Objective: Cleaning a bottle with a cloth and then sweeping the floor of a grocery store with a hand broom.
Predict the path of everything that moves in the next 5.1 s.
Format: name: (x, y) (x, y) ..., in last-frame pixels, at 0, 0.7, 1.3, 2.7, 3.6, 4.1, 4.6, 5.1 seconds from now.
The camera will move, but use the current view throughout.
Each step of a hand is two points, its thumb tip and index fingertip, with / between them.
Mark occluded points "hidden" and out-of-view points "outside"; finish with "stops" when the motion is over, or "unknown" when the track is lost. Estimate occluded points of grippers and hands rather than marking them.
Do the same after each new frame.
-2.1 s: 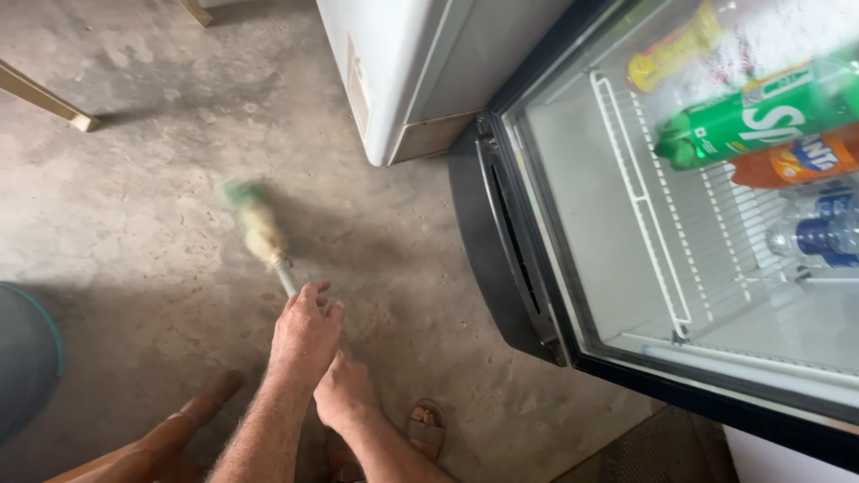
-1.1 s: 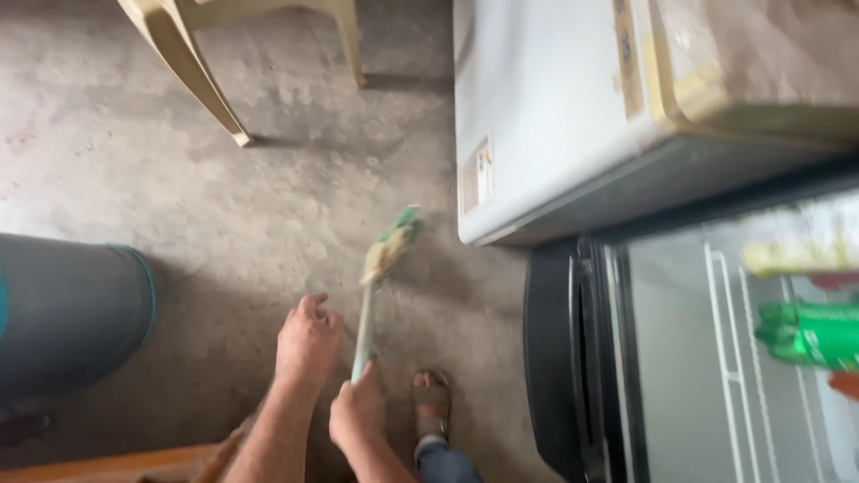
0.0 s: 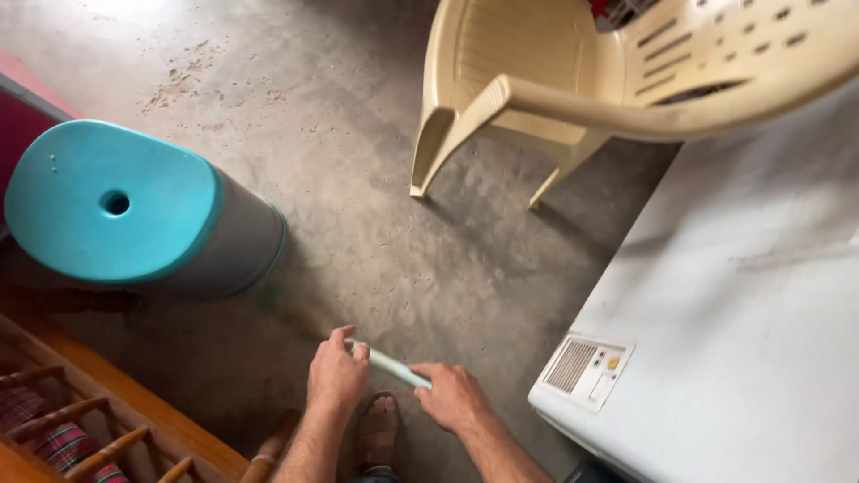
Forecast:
hand broom with pale green handle: (376, 358) (365, 236) (383, 216) (518, 264) (545, 248) (545, 235) (557, 235) (551, 228)
left hand: (364, 344)/(349, 328) (363, 273)/(348, 264) (384, 249)/(369, 241) (476, 300)/(472, 286) (497, 262)/(497, 251) (494, 237)/(496, 227) (499, 229)/(497, 218) (487, 211)/(482, 200)
right hand: (422, 386)/(415, 359) (426, 281)/(420, 265) (440, 272)/(440, 256) (486, 336)/(495, 339) (488, 304)/(505, 305) (498, 274)/(515, 274) (513, 281)/(537, 271) (509, 268)/(532, 259)

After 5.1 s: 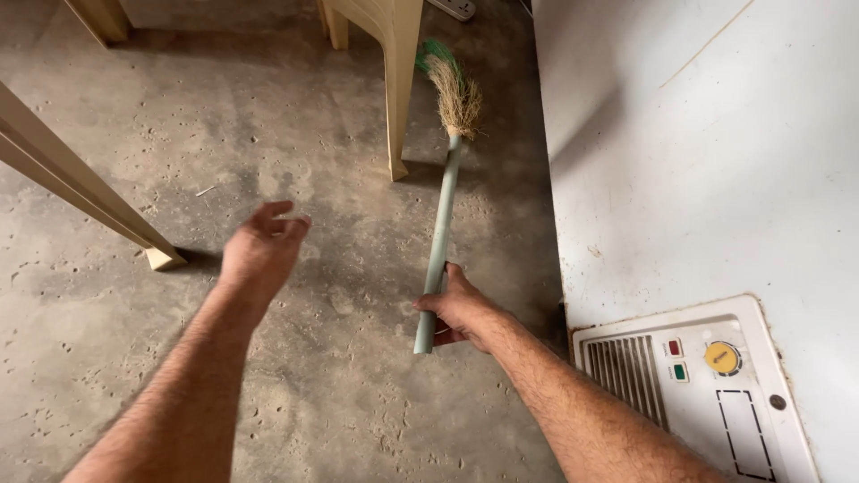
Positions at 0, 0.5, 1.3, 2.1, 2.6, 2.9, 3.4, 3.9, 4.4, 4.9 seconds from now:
hand broom with pale green handle: (447, 192) (450, 187) (405, 181) (413, 162) (410, 166) (379, 179) (347, 183) (403, 170) (499, 190) (364, 182)
beige plastic armchair: (376, 16) (376, 16) (376, 16) (376, 16) (376, 16) outside (243, 5) (206, 8) (82, 24) (24, 30)
left hand: (305, 221)/(290, 210) (227, 175)/(226, 189) (256, 138)/(253, 138) (323, 29)/(321, 29) (352, 96)/(344, 90) (351, 114)/(331, 106) (309, 118)/(281, 115) (279, 115)/(263, 137) (140, 112)/(122, 126) (169, 153)/(49, 128)
right hand: (418, 303)/(449, 263) (417, 297)/(456, 259) (381, 288)/(414, 245) (401, 268)/(433, 230) (402, 279)/(434, 229) (390, 306)/(417, 245) (359, 307)/(389, 250) (410, 275)/(430, 246) (456, 283)/(489, 262) (368, 301)/(406, 260)

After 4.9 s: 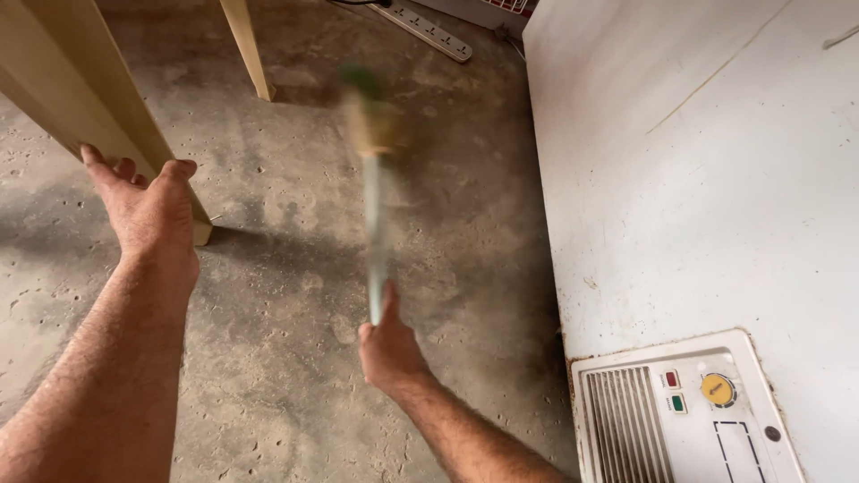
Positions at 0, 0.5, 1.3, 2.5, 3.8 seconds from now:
hand broom with pale green handle: (374, 208) (501, 216) (483, 198) (351, 249) (421, 196)
beige plastic armchair: (60, 60) (45, 60) (75, 77) stops
left hand: (189, 177)/(73, 152) (201, 177)/(104, 140) (290, 228)/(249, 199) (339, 231)/(309, 211) (324, 234)/(295, 211)
right hand: (376, 324)/(412, 284) (462, 299)/(502, 268) (448, 272)/(485, 243) (349, 380)/(373, 364) (400, 298)/(438, 269)

